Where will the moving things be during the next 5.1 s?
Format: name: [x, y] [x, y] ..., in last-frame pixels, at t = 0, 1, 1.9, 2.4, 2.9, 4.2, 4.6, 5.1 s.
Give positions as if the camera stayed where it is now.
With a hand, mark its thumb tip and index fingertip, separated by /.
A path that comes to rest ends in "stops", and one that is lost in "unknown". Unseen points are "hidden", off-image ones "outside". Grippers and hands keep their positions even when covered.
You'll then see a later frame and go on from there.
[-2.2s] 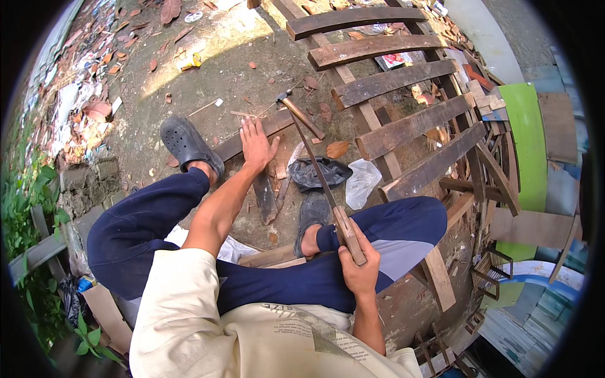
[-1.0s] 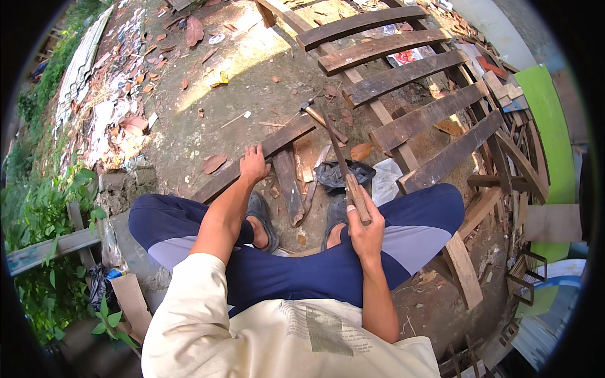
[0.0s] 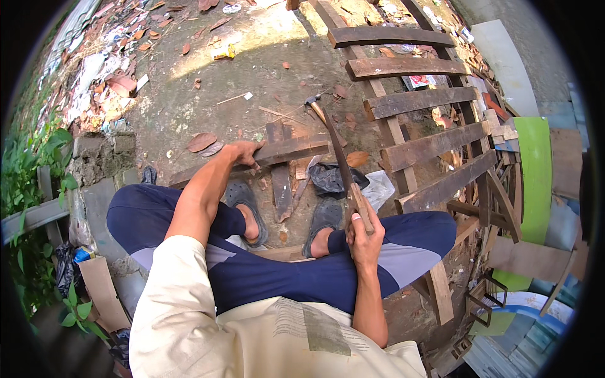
hand saw with wooden handle: [347, 175] [338, 178] [302, 181] [311, 189] [304, 175] [296, 153] [299, 155] [301, 148]
long dark wooden plank: [251, 158] [252, 154] [261, 160] [263, 161] [254, 152] [255, 158] stops
left hand: [257, 170]/[263, 140] [260, 161]/[263, 140] [293, 166]/[287, 134] [288, 165]/[289, 152] [280, 151]/[283, 139] [286, 161]/[297, 138] stops
right hand: [355, 214]/[359, 197] [342, 217]/[351, 197] [299, 219]/[316, 190] [306, 228]/[321, 204] [296, 212]/[314, 188] [283, 189]/[305, 164] [287, 188]/[310, 166] [283, 173]/[306, 156]

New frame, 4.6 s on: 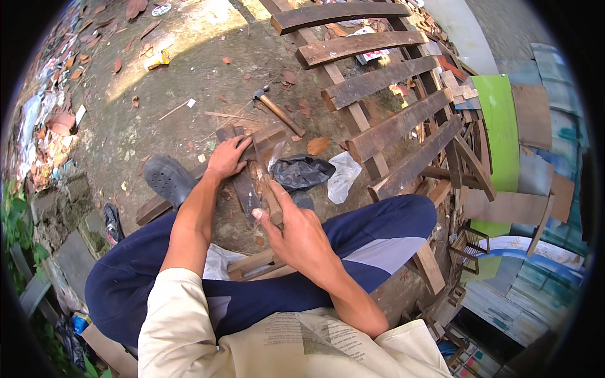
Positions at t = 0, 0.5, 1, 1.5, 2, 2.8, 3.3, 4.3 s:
hand saw with wooden handle: [263, 172] [263, 162] [264, 168] [267, 166] [267, 164] [270, 179] [272, 181] [265, 183]
left hand: [244, 164]/[249, 138] [241, 163]/[247, 138] [237, 163]/[244, 138] [239, 163]/[245, 138] [237, 163]/[244, 138] [239, 164]/[245, 139] [251, 162]/[245, 133] [247, 158]/[220, 152]
right hand: [258, 213]/[276, 181] [250, 196]/[269, 168] [249, 206]/[269, 177] [253, 203]/[271, 171] [257, 203]/[274, 173] [263, 220]/[278, 188] [278, 216]/[291, 188] [263, 219]/[279, 189]

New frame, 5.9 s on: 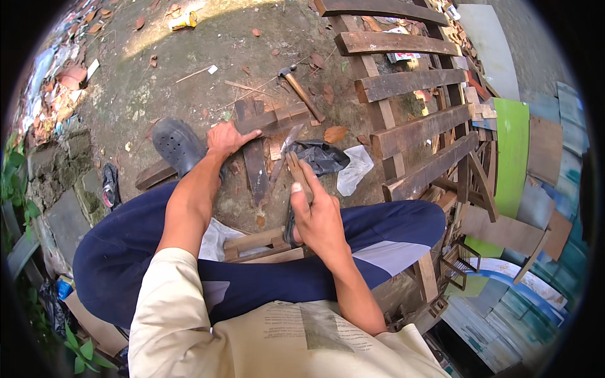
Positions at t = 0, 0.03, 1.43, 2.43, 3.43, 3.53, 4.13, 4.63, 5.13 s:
hand saw with wooden handle: [291, 154] [289, 137] [287, 142] [287, 153] [287, 144] [288, 149] [278, 107] [282, 122] [286, 127]
long dark wooden plank: [221, 141] [223, 137] [225, 134] [217, 129] [220, 129] stops
left hand: [261, 131]/[231, 128] [262, 130]/[232, 127] [260, 130]/[230, 128] [258, 116]/[229, 124] [256, 114]/[228, 130] [256, 115]/[229, 129] stops
right hand: [294, 177]/[305, 156] [291, 163]/[304, 145] [286, 177]/[296, 148] [295, 198]/[302, 157] [285, 197]/[302, 162] [282, 199]/[297, 166] [281, 143]/[286, 110] [287, 156]/[293, 125] [293, 166]/[298, 135]

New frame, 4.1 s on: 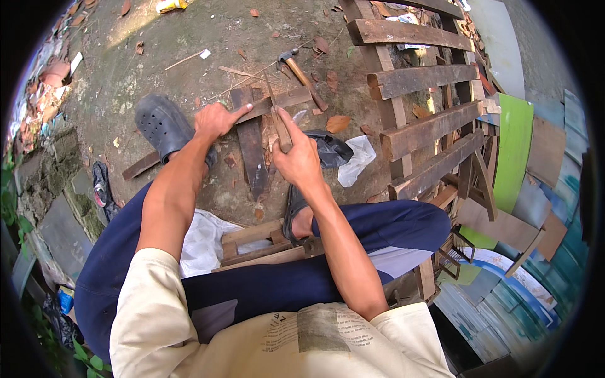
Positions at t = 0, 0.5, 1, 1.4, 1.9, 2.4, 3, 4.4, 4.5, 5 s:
hand saw with wooden handle: [274, 104] [279, 120] [283, 126] [296, 171] [298, 174] [290, 160] [280, 98] [367, 202] [358, 201] [327, 194]
left hand: [251, 109]/[221, 122] [251, 112]/[220, 127] [252, 112]/[220, 127] [247, 112]/[216, 127] [246, 111]/[215, 126] [242, 112]/[213, 125] [244, 107]/[215, 120] [302, 151]/[303, 128] [287, 118]/[277, 95] [240, 115]/[215, 97]
right hand: [279, 145]/[284, 107] [285, 159]/[291, 124] [293, 170]/[297, 136] [308, 230]/[312, 188] [309, 233]/[314, 191] [296, 220]/[305, 173] [274, 150]/[286, 115] [363, 257]/[384, 228] [358, 261]/[377, 228] [337, 251]/[359, 213]

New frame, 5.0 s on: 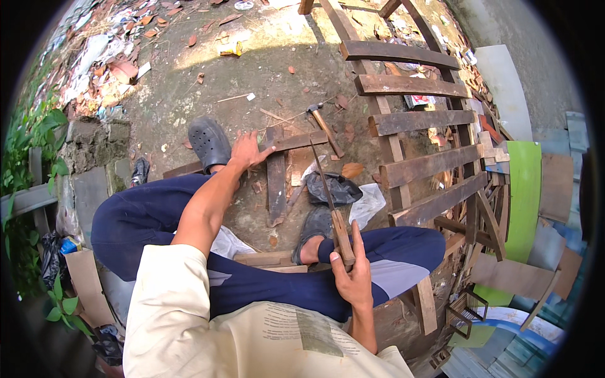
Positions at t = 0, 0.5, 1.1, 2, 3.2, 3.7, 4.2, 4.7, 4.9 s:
hand saw with wooden handle: [330, 200] [326, 200] [312, 202] [310, 199] [304, 173] [305, 167] [308, 180] [308, 172] [303, 166]
left hand: [273, 148]/[256, 132] [278, 163]/[257, 151] [279, 169]/[256, 149] [279, 167]/[259, 151] [280, 158]/[256, 149] stops
right hand: [334, 252]/[356, 220] [327, 247]/[341, 222] [309, 248]/[325, 220] [302, 243]/[318, 219] [293, 194]/[308, 177] [303, 205]/[315, 173] [310, 224]/[322, 191] [306, 204]/[319, 179] [297, 191]/[309, 172]

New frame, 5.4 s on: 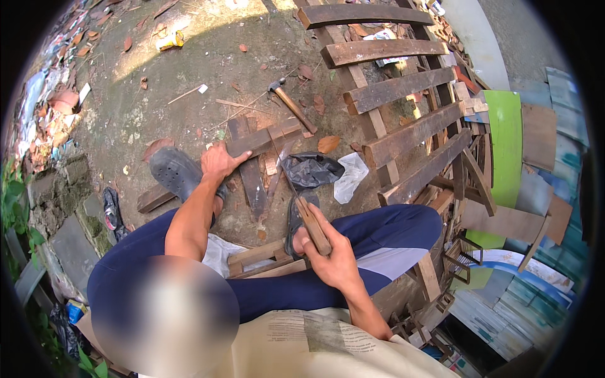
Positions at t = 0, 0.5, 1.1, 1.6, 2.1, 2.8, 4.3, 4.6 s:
hand saw with wooden handle: [294, 191] [292, 191] [277, 148] [283, 182] [300, 204] [278, 153] [279, 154] [294, 200]
right hand: [305, 238]/[311, 203] [302, 242]/[308, 200] [279, 195]/[287, 160] [292, 237]/[298, 193] [313, 259]/[316, 211] [281, 189]/[291, 156] [280, 201]/[290, 169] [291, 255]/[304, 211]

